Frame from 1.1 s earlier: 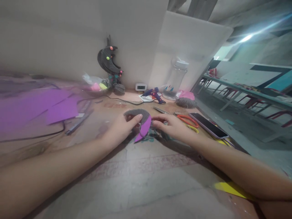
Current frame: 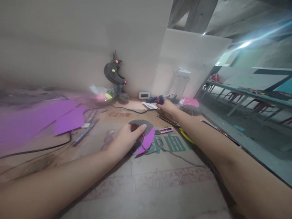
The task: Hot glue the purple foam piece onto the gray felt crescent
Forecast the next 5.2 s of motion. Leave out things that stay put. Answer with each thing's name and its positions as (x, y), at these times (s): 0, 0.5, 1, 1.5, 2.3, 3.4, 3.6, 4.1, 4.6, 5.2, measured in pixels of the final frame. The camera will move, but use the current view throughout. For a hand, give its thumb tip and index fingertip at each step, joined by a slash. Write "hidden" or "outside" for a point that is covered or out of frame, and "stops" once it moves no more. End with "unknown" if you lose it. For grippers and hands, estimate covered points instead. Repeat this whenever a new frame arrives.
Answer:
blue hot glue gun: (158, 100) (180, 111) (177, 141) (172, 143) (173, 143) (174, 141) (175, 141) (176, 139) (177, 137) (178, 135)
left hand: (147, 125)/(146, 130) (146, 125)/(144, 126) (144, 126)/(141, 127) (143, 127)/(139, 127) (143, 127)/(140, 127) (145, 126)/(145, 128) stops
right hand: (156, 105)/(158, 104) (173, 116)/(172, 116) (169, 143)/(172, 143) (166, 147)/(170, 145) (165, 147)/(168, 145) (167, 145)/(170, 144) (169, 144)/(170, 142) (170, 141)/(174, 142) (171, 140)/(176, 141) (171, 137)/(174, 136)

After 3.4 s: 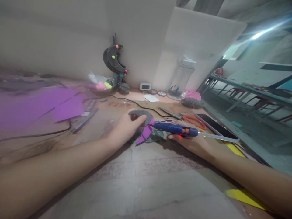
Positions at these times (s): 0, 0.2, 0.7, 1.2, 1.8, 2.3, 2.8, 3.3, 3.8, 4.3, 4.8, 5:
blue hot glue gun: (177, 130) (177, 129) (178, 128) (179, 126) (180, 124) (182, 120) (182, 123) (182, 123) (181, 121) (166, 90) (159, 91) (161, 92)
left hand: (146, 117)/(146, 118) (146, 117)/(145, 119) (147, 116)/(146, 119) (146, 117)/(146, 119) (147, 117)/(145, 119) (147, 116)/(146, 117) (147, 115)/(145, 118) (147, 115)/(144, 118) (147, 116)/(146, 118) (146, 117)/(144, 120) (146, 117)/(146, 117) (147, 117)/(146, 111)
right hand: (168, 135)/(171, 134) (169, 134)/(171, 133) (171, 132)/(175, 133) (172, 131)/(177, 131) (171, 128)/(174, 127) (173, 124)/(175, 125) (174, 127)/(175, 125) (172, 127)/(174, 128) (173, 125)/(176, 125) (163, 94)/(165, 94) (161, 95)/(164, 95) (170, 96)/(169, 96)

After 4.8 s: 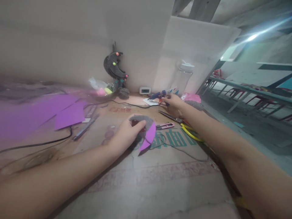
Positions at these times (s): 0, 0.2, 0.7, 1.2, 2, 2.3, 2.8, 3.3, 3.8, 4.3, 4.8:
gray and purple crescent: (149, 128) (149, 128) (147, 125) (148, 126) (152, 132) (153, 133) stops
left hand: (147, 122)/(146, 122) (147, 122)/(146, 116) (144, 118)/(143, 122) (145, 119)/(143, 121) (149, 127)/(145, 127) (150, 129)/(148, 129) (152, 133)/(149, 132) (152, 131)/(148, 130) (152, 129)/(149, 129) (154, 132)/(151, 131) (154, 129)/(152, 134)
right hand: (161, 99)/(164, 98) (169, 100)/(169, 100) (163, 144)/(156, 139) (174, 128)/(170, 119) (163, 131)/(163, 133) (163, 131)/(162, 132) (163, 131)/(162, 131) (169, 126)/(165, 117) (159, 137)/(156, 123) (159, 136)/(158, 137) (165, 126)/(156, 129)

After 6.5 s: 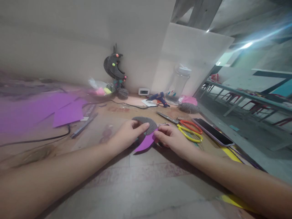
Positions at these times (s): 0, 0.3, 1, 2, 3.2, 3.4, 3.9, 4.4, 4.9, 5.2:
gray and purple crescent: (150, 131) (151, 130) (152, 132) (153, 133) (151, 130) (150, 128) (155, 125) (152, 126) stops
left hand: (150, 124)/(146, 132) (151, 126)/(147, 134) (152, 127)/(150, 133) (151, 127)/(149, 133) (147, 124)/(144, 132) (147, 122)/(146, 127) (150, 125)/(145, 135) (149, 124)/(147, 132) (147, 120)/(148, 125) (147, 121)/(145, 129)
right hand: (153, 132)/(154, 140) (152, 130)/(157, 136) (152, 131)/(159, 138) (161, 126)/(159, 121) (167, 123)/(169, 130) (160, 131)/(162, 135) (159, 131)/(161, 133) (160, 139)/(163, 141) (163, 121)/(166, 128) (172, 111)/(171, 107)

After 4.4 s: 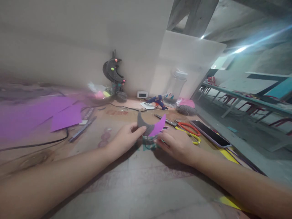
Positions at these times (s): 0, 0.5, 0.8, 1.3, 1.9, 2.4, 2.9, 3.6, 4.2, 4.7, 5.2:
blue hot glue gun: (156, 100) (156, 100) (156, 100) (156, 100) (173, 96) (176, 135) (171, 142) (170, 141) (171, 141) stops
left hand: (147, 127)/(145, 135) (146, 123)/(147, 128) (145, 124)/(143, 132) (145, 124)/(144, 131) (144, 124)/(140, 132) (142, 123)/(138, 131) (143, 124)/(140, 131) stops
right hand: (159, 142)/(161, 144) (161, 124)/(164, 130) (170, 114)/(169, 109) (156, 107)/(158, 103) (168, 103)/(166, 102) (169, 140)/(170, 138) (163, 145)/(170, 144) (163, 145)/(169, 144) (162, 145)/(170, 144) (164, 144)/(171, 144) (165, 142)/(172, 143)

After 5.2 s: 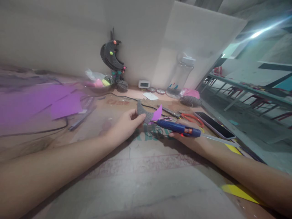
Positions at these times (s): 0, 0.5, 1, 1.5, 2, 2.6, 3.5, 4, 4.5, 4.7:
blue hot glue gun: (179, 128) (180, 127) (182, 125) (182, 123) (183, 122) (195, 111) (160, 91) stops
right hand: (168, 132)/(176, 134) (170, 130)/(175, 131) (172, 128)/(177, 130) (173, 126)/(176, 125) (173, 126)/(177, 126) (187, 113)/(181, 120) (160, 94)/(161, 94) (188, 150)/(182, 146) (166, 169)/(163, 163) (158, 135)/(157, 125)

